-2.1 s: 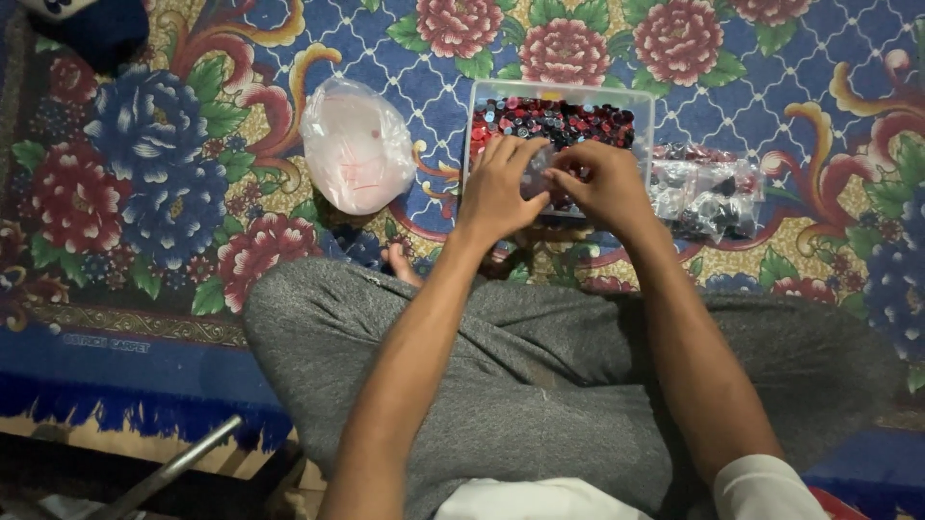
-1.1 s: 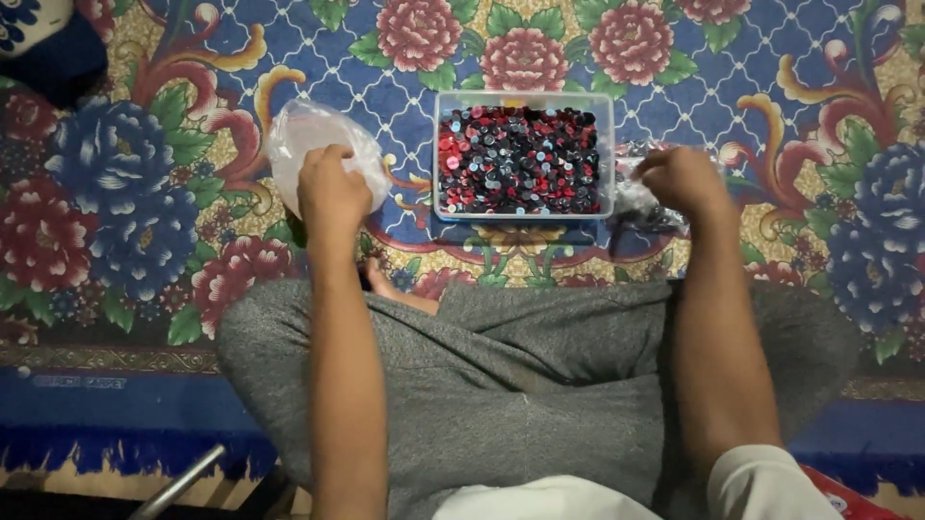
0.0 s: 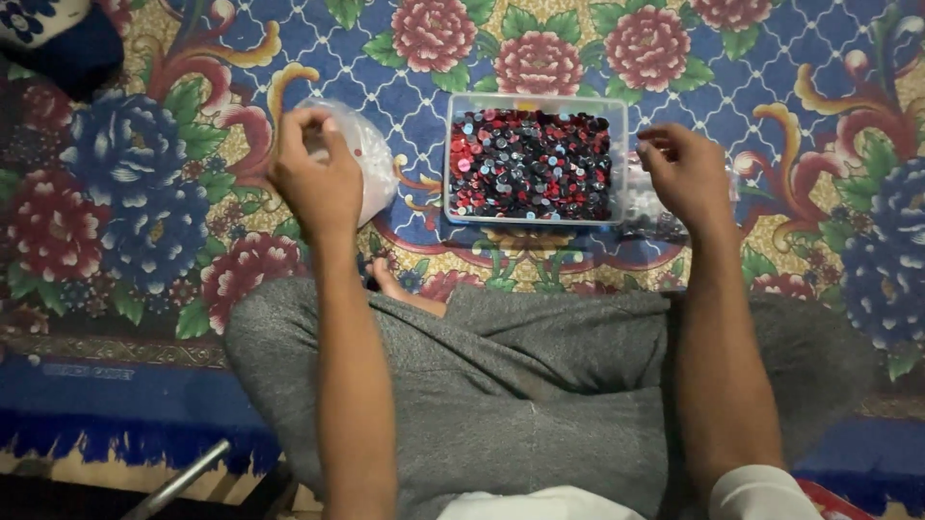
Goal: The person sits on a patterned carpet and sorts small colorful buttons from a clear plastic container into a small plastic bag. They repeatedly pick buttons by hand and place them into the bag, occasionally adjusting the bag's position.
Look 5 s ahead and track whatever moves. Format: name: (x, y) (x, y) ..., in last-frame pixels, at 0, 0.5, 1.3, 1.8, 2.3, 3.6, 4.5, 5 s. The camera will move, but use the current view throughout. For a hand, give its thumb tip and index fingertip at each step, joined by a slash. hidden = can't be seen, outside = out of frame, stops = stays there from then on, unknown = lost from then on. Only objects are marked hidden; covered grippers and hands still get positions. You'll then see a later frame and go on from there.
small clear plastic zip bag: (315, 140) (503, 163) (508, 163) (524, 176) (519, 183) (497, 157) (485, 153) (485, 153)
left hand: (327, 127)/(329, 123) (491, 159)/(487, 149) (529, 187)/(519, 177) (519, 183)/(524, 177) (521, 193)/(515, 192) (515, 170)/(498, 143) (504, 157)/(489, 139) (503, 158)/(487, 139)
right hand: (642, 148)/(638, 133) (512, 197)/(509, 175) (521, 186)/(523, 181) (521, 200)/(524, 196) (517, 192)/(524, 181) (566, 166)/(565, 158) (553, 197)/(552, 186) (590, 193)/(586, 184)

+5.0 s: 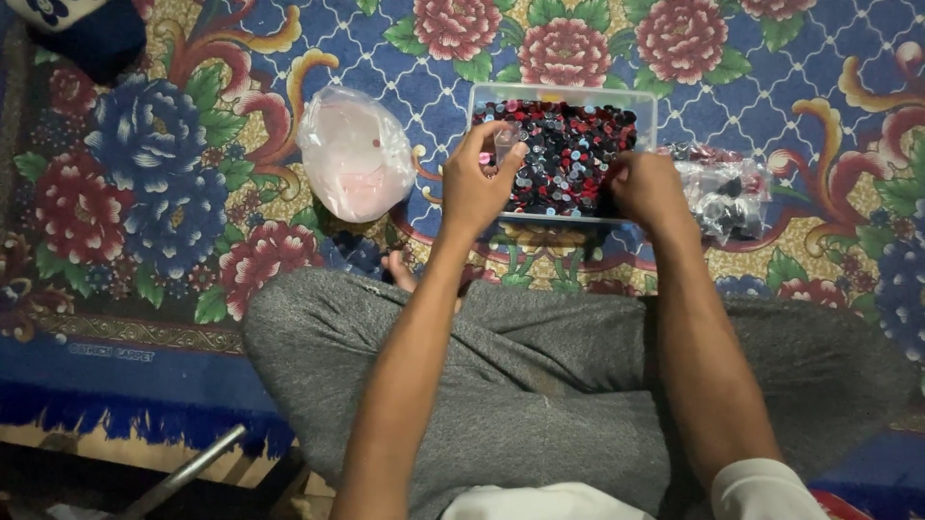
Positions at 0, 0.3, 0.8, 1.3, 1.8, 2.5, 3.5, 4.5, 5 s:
small clear plastic zip bag: (506, 143) (507, 143) (505, 142) (505, 142) (516, 153) (539, 170) (522, 160) (517, 155) (515, 154)
small button: hidden hidden hidden hidden (600, 163) (565, 164) hidden hidden hidden
left hand: (525, 148)/(509, 128) (525, 153)/(510, 132) (523, 148)/(507, 127) (524, 148)/(508, 129) (532, 165)/(521, 136) (546, 187)/(547, 149) (541, 176)/(529, 138) (540, 171)/(523, 135) (536, 170)/(519, 134)
right hand: (612, 186)/(608, 177) (596, 173)/(595, 150) (596, 189)/(591, 181) (582, 180)/(576, 167) (599, 169)/(601, 162) (562, 172)/(560, 161) (565, 192)/(562, 184) (578, 214)/(585, 211) (579, 205)/(582, 204)

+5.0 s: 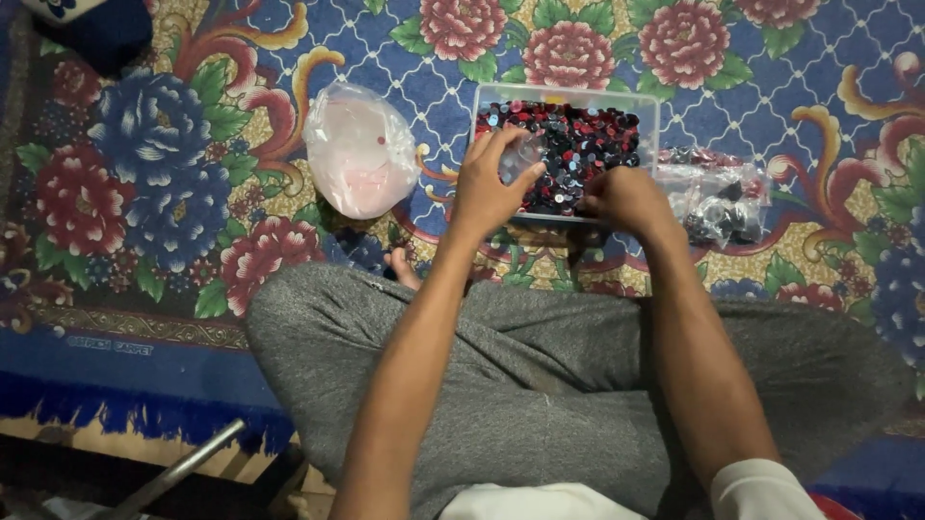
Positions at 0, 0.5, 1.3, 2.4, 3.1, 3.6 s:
small clear plastic zip bag: (522, 155) (546, 175) (505, 146) (539, 173) (509, 146) (512, 149)
left hand: (542, 170)/(526, 134) (551, 196)/(554, 156) (531, 156)/(511, 124) (541, 193)/(545, 152) (531, 158)/(511, 123) (533, 161)/(520, 130)
right hand: (583, 207)/(586, 206) (570, 181)/(570, 173) (542, 193)/(534, 182) (551, 177)/(551, 168) (533, 198)/(527, 184) (538, 190)/(538, 187)

